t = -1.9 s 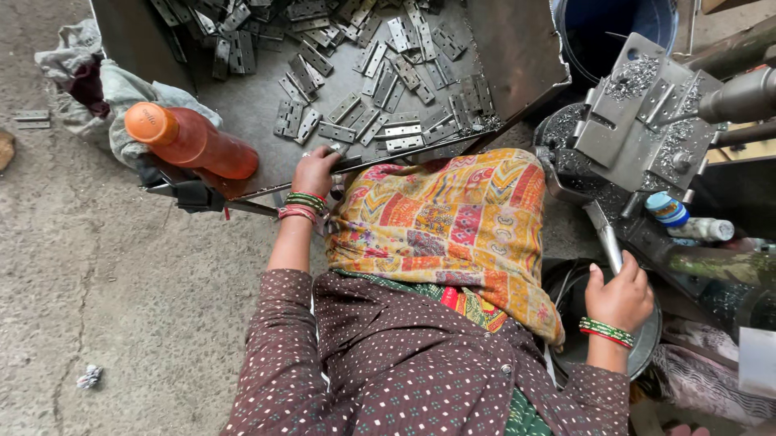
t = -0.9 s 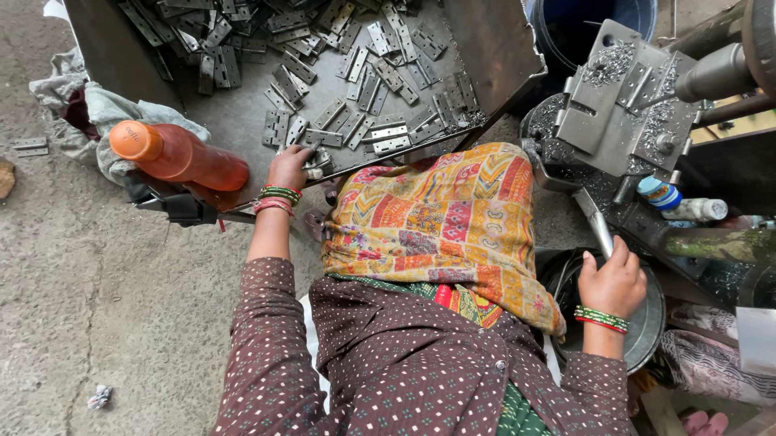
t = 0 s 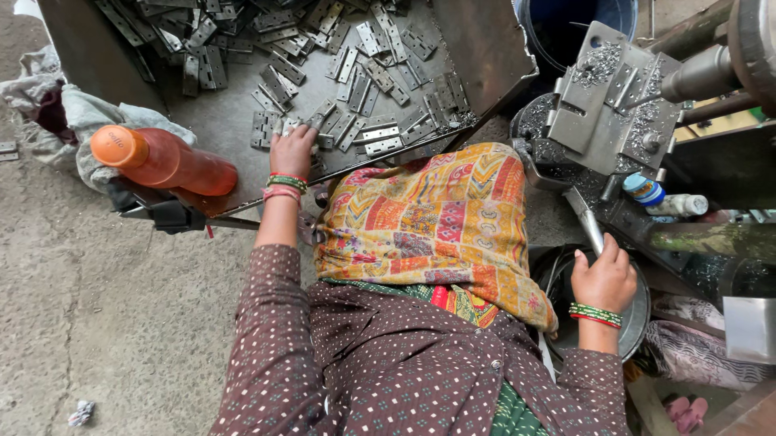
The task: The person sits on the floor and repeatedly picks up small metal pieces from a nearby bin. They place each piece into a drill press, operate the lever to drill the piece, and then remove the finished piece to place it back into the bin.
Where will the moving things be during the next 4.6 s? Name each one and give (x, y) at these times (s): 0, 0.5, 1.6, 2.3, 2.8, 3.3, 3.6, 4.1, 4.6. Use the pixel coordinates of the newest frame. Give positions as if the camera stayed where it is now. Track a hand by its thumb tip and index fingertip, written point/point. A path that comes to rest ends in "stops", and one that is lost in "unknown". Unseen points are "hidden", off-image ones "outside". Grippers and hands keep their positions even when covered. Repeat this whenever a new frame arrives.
drill press lever handle: (588, 224) (589, 226) (544, 219) (531, 219) (521, 230) (519, 229) (515, 227) (522, 226) (529, 222)
small steel hinge: (310, 145) (317, 130) (559, 133) (556, 112) (558, 103) (564, 98) (564, 92) (568, 84) (564, 90)
left hand: (309, 139)/(316, 127) (317, 126)/(321, 118) (529, 148)/(539, 124) (537, 143)/(536, 138) (538, 137)/(533, 136) (544, 131)/(539, 128) (543, 127)/(537, 127) (551, 115)/(542, 116) (541, 124)/(535, 126)
right hand: (578, 254)/(608, 235) (580, 256)/(610, 238) (532, 248)/(559, 229) (517, 254)/(546, 237) (494, 266)/(534, 242) (495, 265)/(539, 240) (497, 264)/(535, 242) (496, 260)/(534, 241) (507, 254)/(541, 234)

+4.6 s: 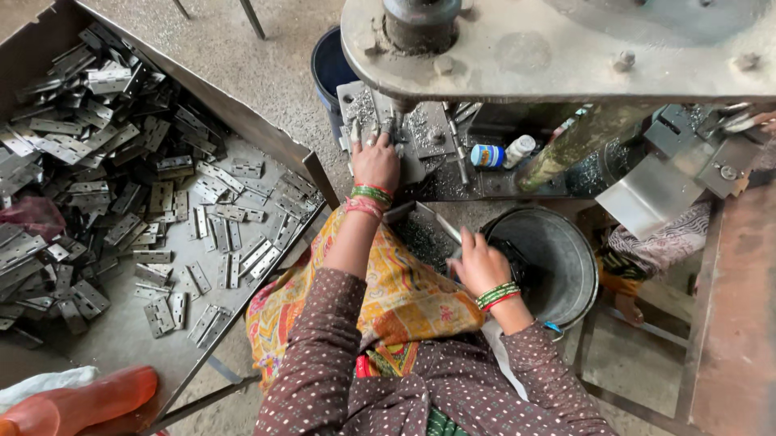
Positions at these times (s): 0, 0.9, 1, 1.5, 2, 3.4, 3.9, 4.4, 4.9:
drill press lever handle: (446, 226) (440, 222) (441, 223) (444, 222) (444, 237) (474, 212) (487, 198) stops
small steel hinge: (384, 121) (381, 155) (381, 162) (392, 139) (390, 136) hidden hidden hidden hidden
small steel hinge: (210, 325) (210, 325) (210, 325) (210, 325) (210, 325) (210, 325) (210, 325) (210, 325) (198, 308)
left hand: (392, 152)/(391, 156) (383, 173)/(374, 150) (391, 184)/(369, 168) (398, 162)/(395, 152) (396, 164)/(394, 156) (355, 220)/(350, 199) (214, 312)/(218, 299) (217, 298)/(218, 295) (208, 304)/(205, 292)
right hand: (448, 264)/(462, 230) (446, 251)/(457, 223) (446, 251)/(457, 225) (453, 255)/(462, 227) (447, 279)/(464, 238) (479, 249)/(492, 216) (495, 228)/(507, 199) stops

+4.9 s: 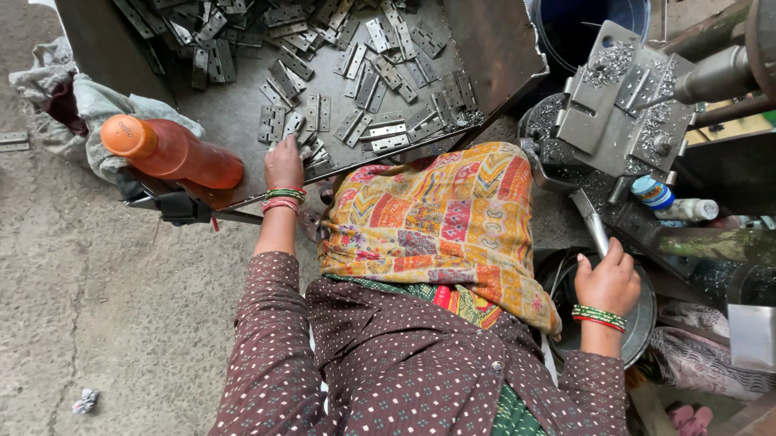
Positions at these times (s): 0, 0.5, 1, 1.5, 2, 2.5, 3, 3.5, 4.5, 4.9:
drill press lever handle: (594, 226) (565, 226) (547, 221) (542, 220) (522, 229) (514, 230) (516, 230) (515, 231) (542, 218) (543, 220)
small steel hinge: (308, 145) (439, 110) (586, 148) (588, 117) (594, 114) (598, 112) (598, 95) (600, 93) (613, 126) (583, 130)
left hand: (291, 143)/(294, 130) (411, 119)/(419, 91) (537, 174)/(542, 148) (549, 141)/(544, 136) (549, 139)/(543, 137) (550, 142)/(546, 136) (551, 129)/(546, 127) (558, 120)/(549, 123) (553, 139)/(555, 128) (532, 140)/(525, 108)
right hand: (580, 257)/(615, 239) (550, 255)/(581, 239) (533, 254)/(564, 233) (529, 252)/(558, 235) (496, 268)/(537, 245) (497, 265)/(537, 245) (499, 267)/(541, 241) (499, 267)/(533, 244) (531, 244)/(558, 233) (532, 243)/(555, 234)

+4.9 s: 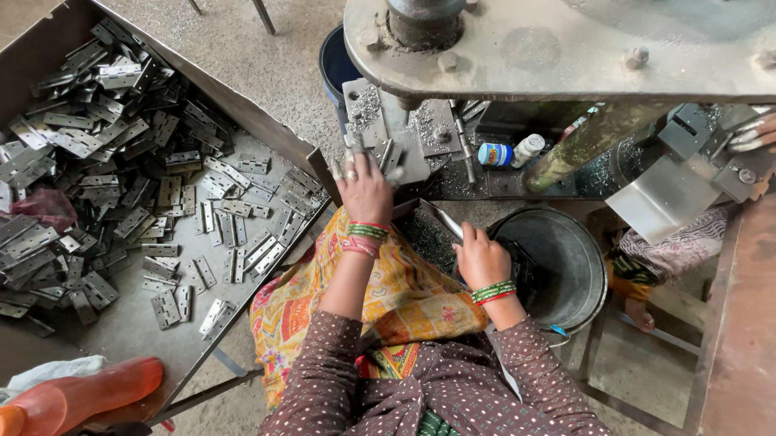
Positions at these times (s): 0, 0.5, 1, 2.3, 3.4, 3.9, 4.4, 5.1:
drill press lever handle: (447, 222) (451, 223) (451, 236) (444, 232) (481, 198) (490, 196) (489, 197) (464, 215)
small steel hinge: (388, 155) (401, 141) (400, 136) (392, 121) hidden hidden hidden hidden
small steel hinge: (217, 317) (217, 317) (217, 317) (217, 317) (217, 317) (204, 299) (206, 298) (292, 199)
left hand: (391, 171)/(368, 153) (409, 164)/(403, 155) (408, 162)/(404, 155) (398, 147)/(397, 149) (239, 307)/(220, 297) (238, 293)/(221, 284) (227, 299)/(219, 285) (307, 207)/(304, 180)
right hand: (454, 246)/(465, 226) (460, 250)/(472, 230) (455, 271)/(473, 248) (442, 253)/(459, 245) (495, 202)/(511, 183) (508, 198)/(523, 179) (508, 197)/(522, 181) (479, 217)/(489, 202)

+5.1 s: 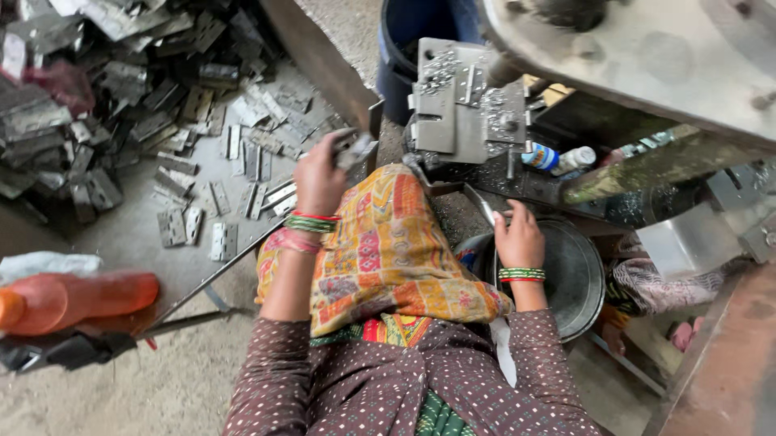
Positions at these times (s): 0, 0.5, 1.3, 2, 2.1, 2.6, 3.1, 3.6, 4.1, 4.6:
drill press lever handle: (484, 208) (467, 209) (468, 213) (464, 216) (461, 220) (465, 218) (459, 222) (456, 223) (453, 225) (462, 208)
small steel hinge: (354, 149) (456, 137) (454, 113) (454, 111) (455, 110) (452, 103) (454, 98) (455, 90) (453, 91) (462, 138)
left hand: (340, 161)/(345, 132) (447, 182)/(445, 154) (447, 143)/(442, 136) (445, 146)/(441, 145) (445, 145)/(441, 145) (445, 134)/(444, 135) (442, 134)/(440, 136) (441, 115)/(439, 116) (437, 120)/(435, 120) (439, 174)/(436, 169)
right hand: (499, 215)/(512, 203) (477, 219)/(488, 205) (471, 224)/(482, 221) (454, 240)/(471, 242) (452, 235)/(469, 239) (453, 239)/(471, 235) (453, 241)/(468, 236) (455, 233)/(467, 230) (451, 234)/(464, 231) (473, 213)/(488, 202)

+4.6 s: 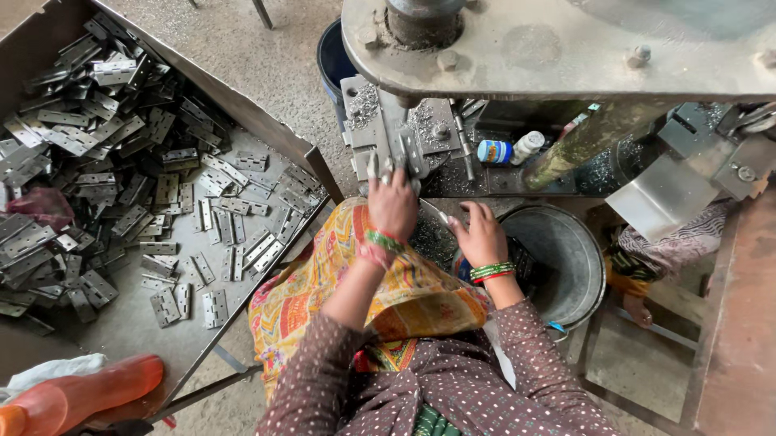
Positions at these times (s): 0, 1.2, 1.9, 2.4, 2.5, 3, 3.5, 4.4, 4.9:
drill press lever handle: (441, 217) (441, 217) (441, 236) (444, 235) (443, 235) (443, 236) (471, 200) (485, 194) (462, 212)
small steel hinge: (409, 155) (401, 154) (395, 134) (393, 118) (392, 119) (391, 114) hidden hidden hidden
small steel hinge: (215, 308) (215, 308) (215, 308) (215, 308) (215, 308) (215, 308) (215, 308) (216, 310) (288, 230)
left hand: (409, 190)/(406, 186) (410, 188)/(391, 165) (402, 163)/(399, 151) (398, 146)/(397, 140) (398, 149)/(397, 147) (398, 135)/(396, 129) (338, 231)/(331, 212) (219, 304)/(223, 295) (308, 238)/(308, 224)
right hand: (453, 218)/(465, 204) (453, 225)/(462, 210) (437, 242)/(454, 230) (448, 239)/(460, 236) (447, 237)/(460, 233) (444, 244)/(457, 233) (483, 208)/(491, 197) (500, 197)/(510, 190) (474, 216)/(480, 209)

